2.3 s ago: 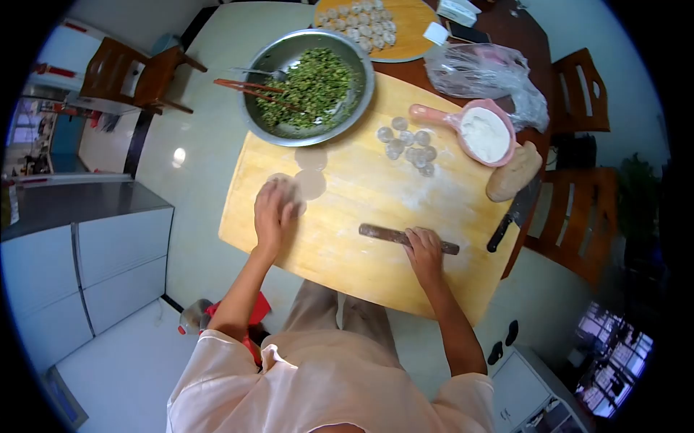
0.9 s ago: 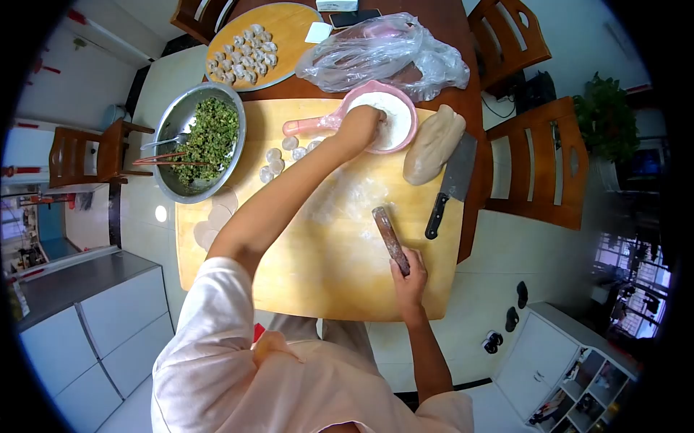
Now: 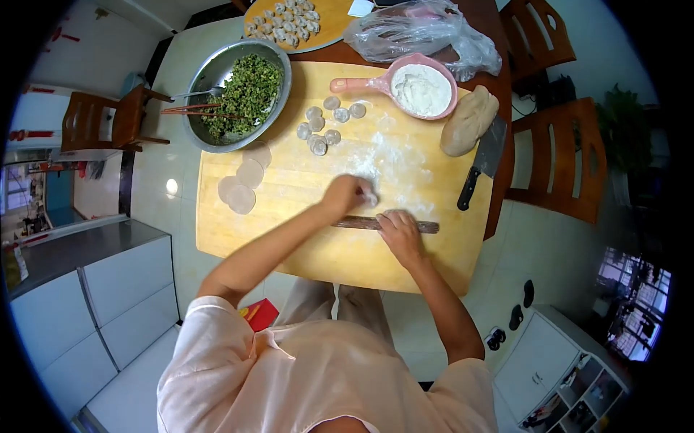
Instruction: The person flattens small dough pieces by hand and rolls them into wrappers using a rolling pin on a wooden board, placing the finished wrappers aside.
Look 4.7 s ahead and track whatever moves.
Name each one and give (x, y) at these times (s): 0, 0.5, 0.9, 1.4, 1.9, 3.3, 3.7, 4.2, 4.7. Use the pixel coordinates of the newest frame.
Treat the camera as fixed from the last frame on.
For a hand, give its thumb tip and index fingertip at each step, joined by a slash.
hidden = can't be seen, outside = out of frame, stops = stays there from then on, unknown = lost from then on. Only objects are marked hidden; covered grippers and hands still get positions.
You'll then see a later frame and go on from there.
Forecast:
dark wooden rolling pin: (385, 225) (381, 222) (380, 220) (379, 228) (377, 224) (374, 212) (374, 222) (374, 218) (373, 211)
small round dough piece: (370, 198) (368, 207) (366, 206) (365, 203) (361, 207) (355, 204) stops
left hand: (366, 198)/(366, 194) (364, 200)/(363, 196) (363, 201)/(364, 197) (358, 200)/(361, 197) (355, 201)/(357, 199) (354, 201)/(352, 201) (351, 204)/(351, 200) (348, 202)/(347, 200) (344, 200)/(345, 197)
right hand: (380, 233)/(379, 217) (382, 209)/(388, 186) (379, 204)/(387, 183) (377, 218)/(385, 196) (375, 216)/(385, 193) (370, 189)/(379, 165) (371, 205)/(379, 183) (369, 199)/(377, 175) (367, 184)/(377, 159)

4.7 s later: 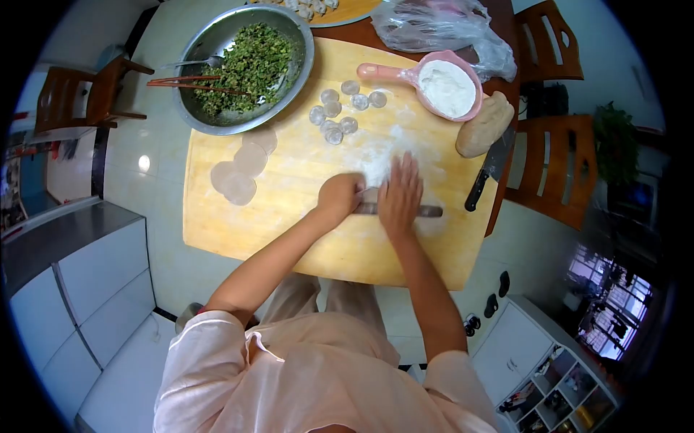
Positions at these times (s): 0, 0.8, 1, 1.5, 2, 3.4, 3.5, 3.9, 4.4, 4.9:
dark wooden rolling pin: (390, 209) (385, 229) (390, 199) (388, 199) (384, 219) (399, 214) (400, 212) (398, 211) (396, 209) (395, 199)
small round dough piece: (369, 197) (361, 199) (368, 192) (368, 191) (364, 201) (253, 184) stops
small round dough piece: (334, 135) (334, 135) (334, 135) (334, 135) (334, 135) (380, 192) stops
left hand: (358, 195)/(360, 191) (354, 190)/(353, 188) (357, 189)/(356, 190) (357, 188)/(357, 183) (362, 198)/(362, 191) (381, 187)/(382, 184) (382, 191)/(383, 187) (375, 190)/(376, 189) (375, 191)/(374, 188) (373, 187)/(372, 183)
right hand: (385, 180)/(399, 155) (381, 221)/(392, 197) (385, 170)/(399, 146) (382, 164)/(399, 140) (375, 200)/(389, 177) (395, 202)/(406, 179) (397, 199)/(408, 176) unknown

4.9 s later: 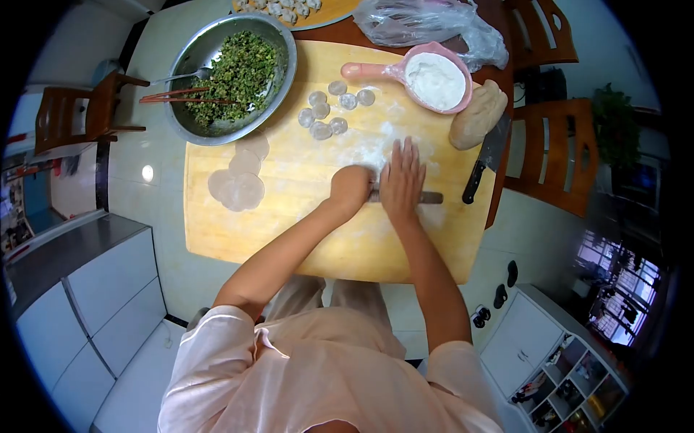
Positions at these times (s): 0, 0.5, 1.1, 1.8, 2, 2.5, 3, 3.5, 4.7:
dark wooden rolling pin: (389, 196) (388, 194) (385, 210) (385, 199) (384, 206) (384, 211) (383, 217) (383, 220) (383, 200)
small round dough piece: (373, 191) (374, 189) (368, 192) (366, 190) (366, 189) (363, 193) stops
left hand: (366, 186)/(366, 182) (366, 183)/(365, 181) (357, 182)/(359, 182) (362, 189)/(360, 183) (358, 179)/(359, 180) (355, 179)/(352, 178) (351, 179)/(352, 179) (349, 182)/(347, 178) (352, 187)/(351, 183)
right hand: (388, 167)/(399, 143) (387, 163)/(397, 140) (382, 195)/(393, 170) (381, 172)/(391, 148) (380, 186)/(392, 160) (381, 196)/(392, 172) (379, 207)/(389, 182) (380, 208)/(389, 185) (373, 170)/(387, 146)

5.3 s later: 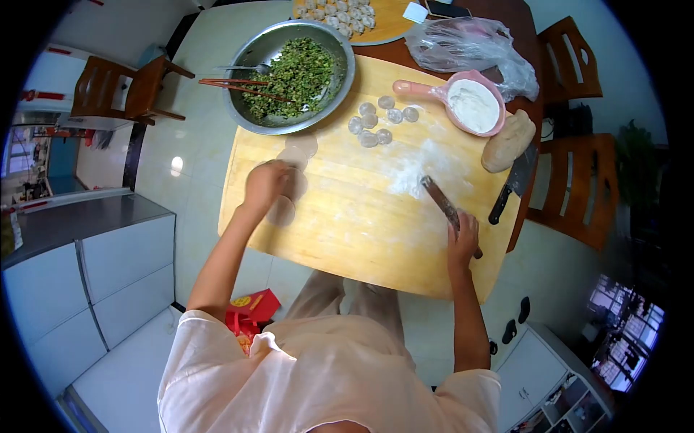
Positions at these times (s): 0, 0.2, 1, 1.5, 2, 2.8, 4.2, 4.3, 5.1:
dark wooden rolling pin: (451, 215) (440, 219) (413, 217) (412, 216) (407, 220) (406, 210) (403, 210) (400, 229) (402, 209)
small round dough piece: (369, 139) (376, 153) (402, 206) (401, 206) (401, 206) hidden hidden (387, 211) (386, 205)
left hand: (284, 177)/(287, 172) (366, 150)/(369, 145) (399, 205)/(396, 202) (400, 199)/(396, 199) (397, 198)/(397, 195) (393, 198)/(392, 194) (386, 196)/(386, 197) (382, 196)/(383, 197) (377, 199)/(375, 197)
right hand: (447, 225)/(455, 212) (441, 230)/(445, 214) (418, 193)/(427, 172) (414, 194)/(425, 173) (411, 201)/(424, 180) (413, 179)/(427, 159) (407, 178)/(421, 159) (402, 212)/(414, 191) (405, 174)/(417, 154)

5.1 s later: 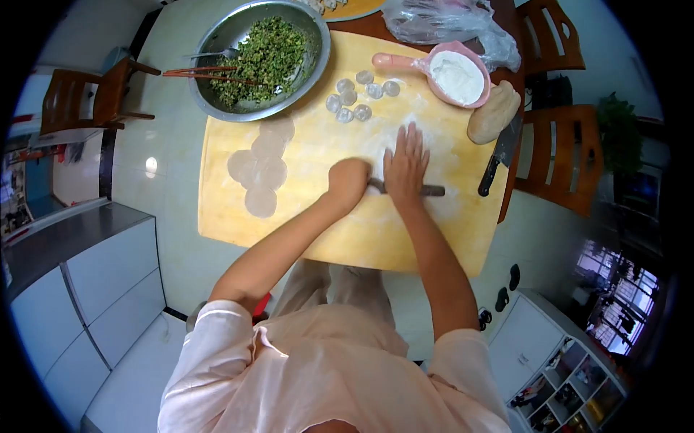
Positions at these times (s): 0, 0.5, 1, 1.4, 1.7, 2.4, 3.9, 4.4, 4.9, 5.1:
dark wooden rolling pin: (390, 187) (390, 186) (389, 187) (388, 199) (387, 212) (388, 190) (384, 196) (384, 225) (420, 200) (422, 203)
small round dough piece: (372, 184) (369, 181) (369, 181) (367, 185) (362, 189) (366, 187) (364, 187) (233, 203) (229, 198) (229, 198)
left hand: (363, 179)/(361, 177) (361, 178)/(360, 176) (360, 178)/(358, 175) (354, 186)/(352, 181) (354, 176)/(352, 173) (356, 181)/(356, 172) (361, 191)/(361, 180) (241, 196)/(240, 186) (354, 121)/(359, 115) (339, 123)/(338, 121)
right hand: (390, 151)/(402, 129) (388, 150)/(400, 127) (387, 157)/(400, 134) (387, 173)/(398, 151) (385, 199)/(397, 175) (386, 154)/(397, 132) (379, 172)/(389, 148) (385, 233)/(384, 215) (422, 208)/(425, 191) (421, 212)/(424, 197)

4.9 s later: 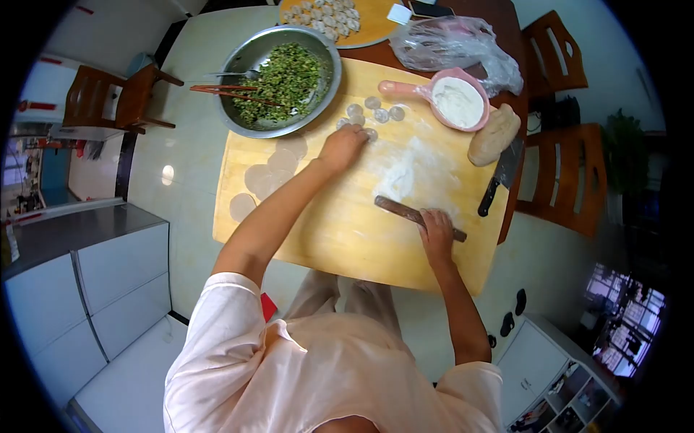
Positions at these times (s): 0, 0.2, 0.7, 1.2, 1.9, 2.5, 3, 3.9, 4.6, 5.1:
dark wooden rolling pin: (420, 218) (421, 221) (408, 225) (404, 218) (400, 226) (399, 225) (399, 219) (396, 227) (396, 209) (394, 211)
small round dough piece: (346, 131) (343, 129) (392, 210) (390, 208) (384, 209) (382, 209) (383, 209) (376, 211) (379, 204) (378, 202)
left hand: (360, 143)/(365, 137) (347, 144)/(347, 142) (389, 208)/(389, 204) (386, 206)/(385, 205) (381, 199)/(382, 199) (376, 203)/(377, 204) (379, 204)/(378, 205) (371, 205)/(369, 202) (370, 195)/(368, 193) (368, 193)/(365, 192)
right hand: (422, 226)/(425, 209) (421, 229)/(424, 215) (405, 215)/(414, 195) (404, 201)/(413, 179) (400, 216)/(409, 194) (398, 215)/(407, 194) (398, 201)/(407, 179) (392, 215)/(403, 192) (396, 183)/(408, 162) (395, 179)/(406, 156)

